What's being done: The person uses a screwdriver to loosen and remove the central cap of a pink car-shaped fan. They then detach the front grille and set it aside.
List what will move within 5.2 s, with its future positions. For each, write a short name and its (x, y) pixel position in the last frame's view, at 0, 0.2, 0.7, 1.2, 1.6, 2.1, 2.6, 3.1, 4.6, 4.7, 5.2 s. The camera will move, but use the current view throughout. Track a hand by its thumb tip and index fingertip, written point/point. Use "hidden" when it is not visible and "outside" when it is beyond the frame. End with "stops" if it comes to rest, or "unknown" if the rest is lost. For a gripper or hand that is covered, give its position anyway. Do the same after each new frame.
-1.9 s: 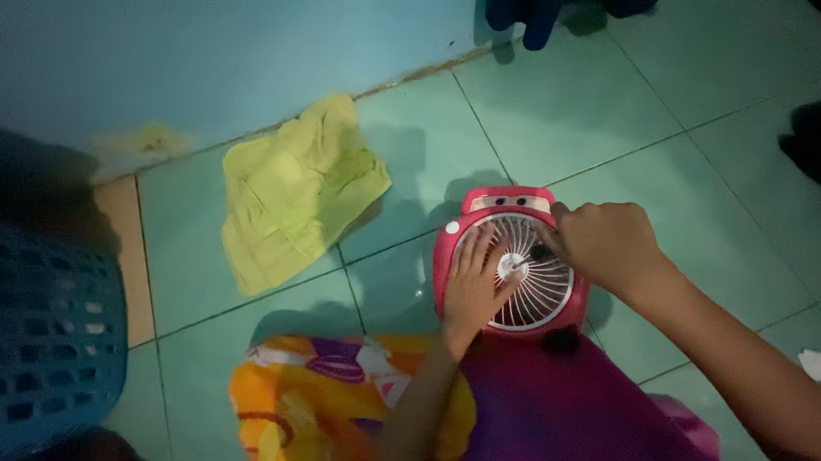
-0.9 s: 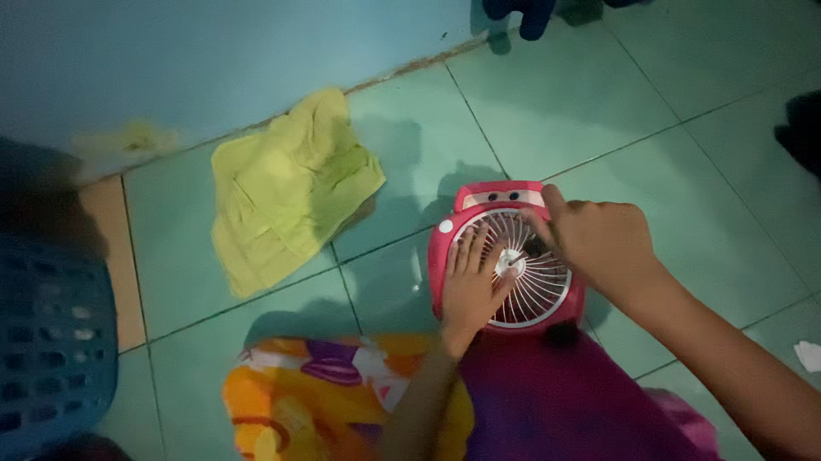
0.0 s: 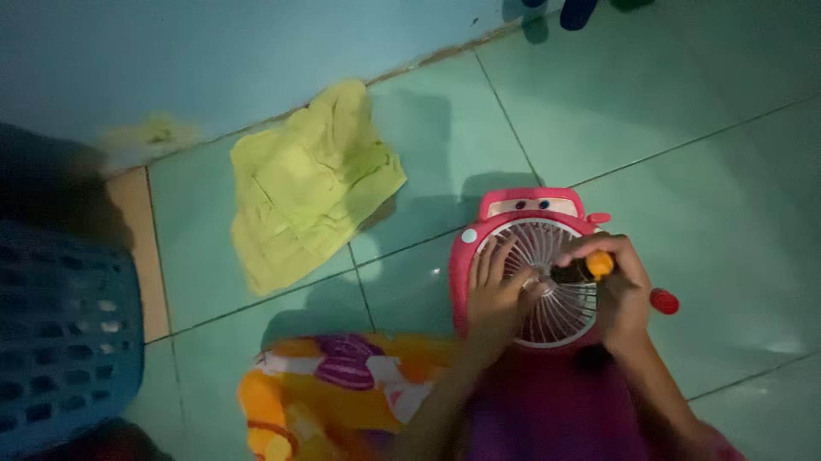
black screwdriver with orange end: (576, 270) (571, 278) (562, 287) (604, 274) (584, 281) (585, 277) (587, 278) (588, 276) (583, 278) (581, 274) (593, 283)
right hand: (604, 268)/(584, 255) (555, 281)/(566, 258) (543, 293)/(540, 276) (608, 251)/(640, 247) (566, 290)/(615, 266) (580, 280)/(585, 262) (588, 274)/(594, 270) (609, 280)/(598, 267) (582, 300)/(599, 264) (594, 292)/(602, 258) (599, 281)/(607, 261)

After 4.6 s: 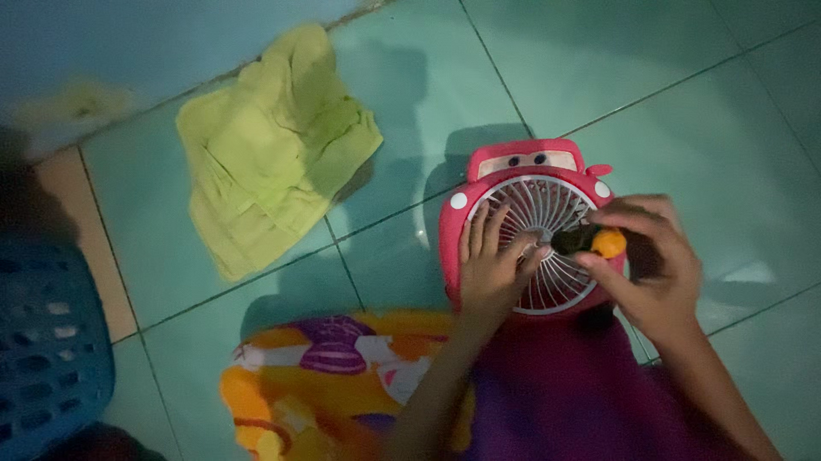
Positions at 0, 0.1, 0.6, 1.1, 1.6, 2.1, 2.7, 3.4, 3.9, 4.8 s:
black screwdriver with orange end: (581, 239) (579, 236) (592, 244) (582, 255) (597, 229) (591, 242) (580, 249) (571, 237) (583, 236) (585, 232)
left hand: (544, 254)/(531, 236) (547, 253)/(536, 234) (546, 253)/(537, 232) (545, 255)/(530, 237) (546, 253)/(536, 233) (545, 253)/(534, 236) (545, 252)/(533, 234) (549, 255)/(534, 236) (550, 254)/(530, 226) (545, 254)/(517, 224)
right hand: (581, 264)/(599, 223) (594, 255)/(602, 216) (598, 241)/(607, 219) (607, 255)/(584, 251) (629, 220)/(619, 208) (603, 225)/(620, 215) (581, 261)/(607, 221) (560, 249)/(567, 223) (616, 238)/(595, 212) (595, 227)/(609, 200)

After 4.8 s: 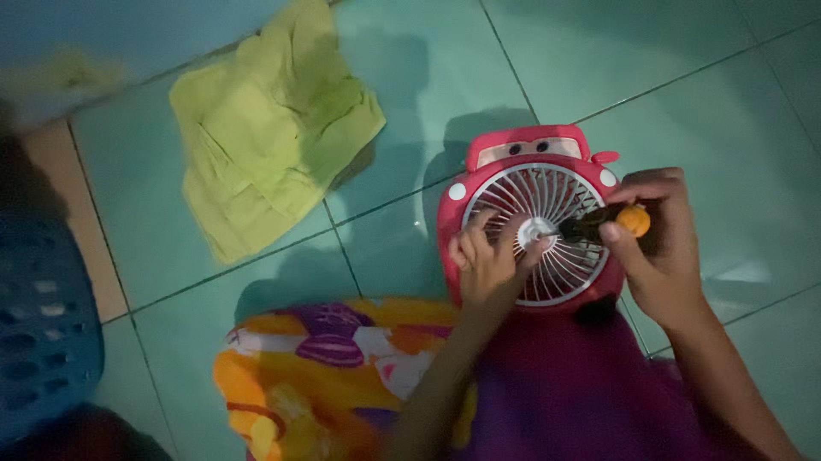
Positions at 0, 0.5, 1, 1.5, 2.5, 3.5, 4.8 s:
left hand: (546, 248)/(518, 217) (549, 247)/(536, 225) (550, 250)/(535, 233) stops
right hand: (601, 222)/(617, 195) (591, 232)/(591, 206) (603, 229)/(609, 221) (614, 234)/(600, 212) (585, 240)/(597, 228) (611, 219)/(610, 200) (590, 264)/(641, 219)

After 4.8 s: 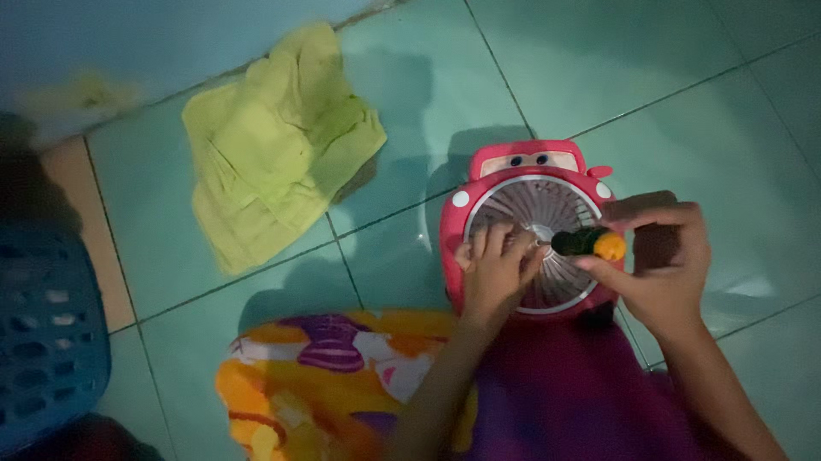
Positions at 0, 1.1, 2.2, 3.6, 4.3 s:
black screwdriver with orange end: (580, 242) (583, 237) (575, 230) (584, 225) (588, 219)
right hand: (584, 265)/(632, 222) (589, 240)/(641, 232) (586, 239)/(603, 206) (560, 237)/(608, 202) (569, 215)/(604, 200)

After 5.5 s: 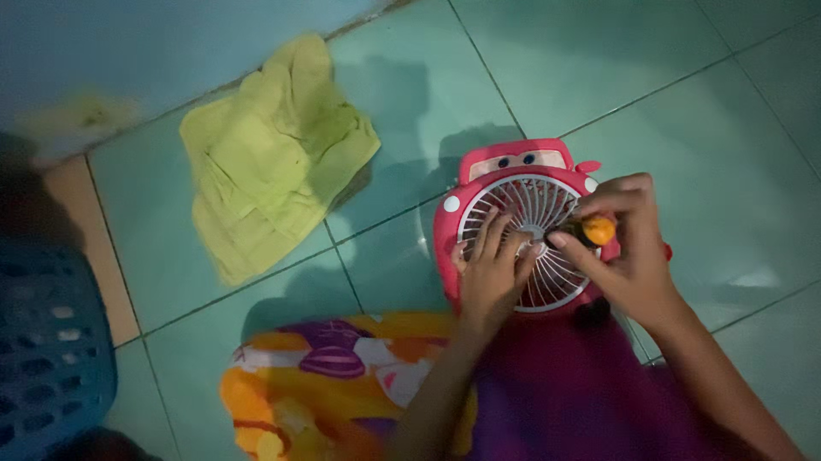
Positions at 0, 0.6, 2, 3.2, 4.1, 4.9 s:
black screwdriver with orange end: (575, 232) (588, 225) (578, 234) (575, 241) (573, 230) (559, 237)
right hand: (554, 239)/(588, 203) (599, 229)/(614, 210) (617, 225)/(582, 220) (573, 240)/(579, 221) (575, 238)/(590, 203) (561, 244)/(585, 210)

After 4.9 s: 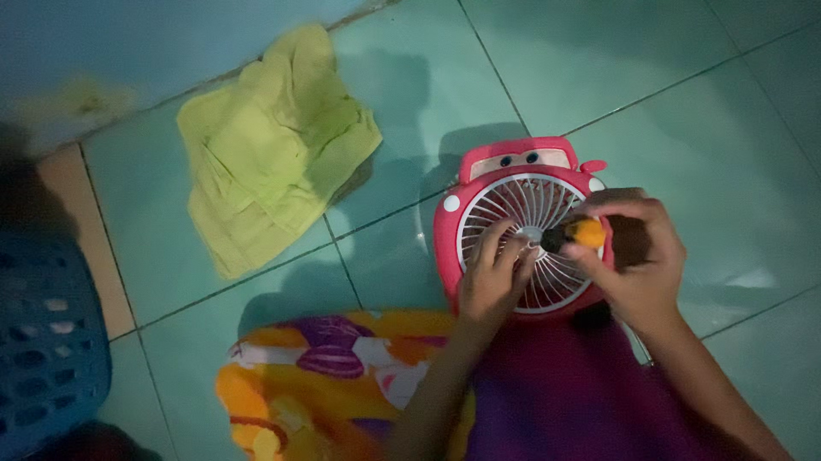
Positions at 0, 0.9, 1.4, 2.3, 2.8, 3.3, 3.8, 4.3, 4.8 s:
black screwdriver with orange end: (566, 237) (575, 236) (580, 237) (559, 231) (570, 227) (700, 236) (637, 308) stops
small white fan cap: (530, 241) (532, 242) (533, 241) (534, 244) (534, 245) (512, 240) (519, 241) (522, 252) (525, 255)
left hand: (535, 254)/(524, 239) (536, 254)/(531, 235) (535, 254)/(530, 235) (534, 257)/(531, 237) (535, 258)/(530, 241) (519, 246)/(512, 230) (527, 253)/(519, 233) (531, 264)/(519, 250) (529, 268)/(520, 256)
right hand: (568, 244)/(594, 211) (566, 236)/(578, 223) (553, 246)/(582, 215) (587, 245)/(567, 202) (593, 254)/(577, 200) (721, 265)/(735, 261) (637, 311)/(633, 294) (631, 305)/(635, 286) (626, 316)/(637, 290)

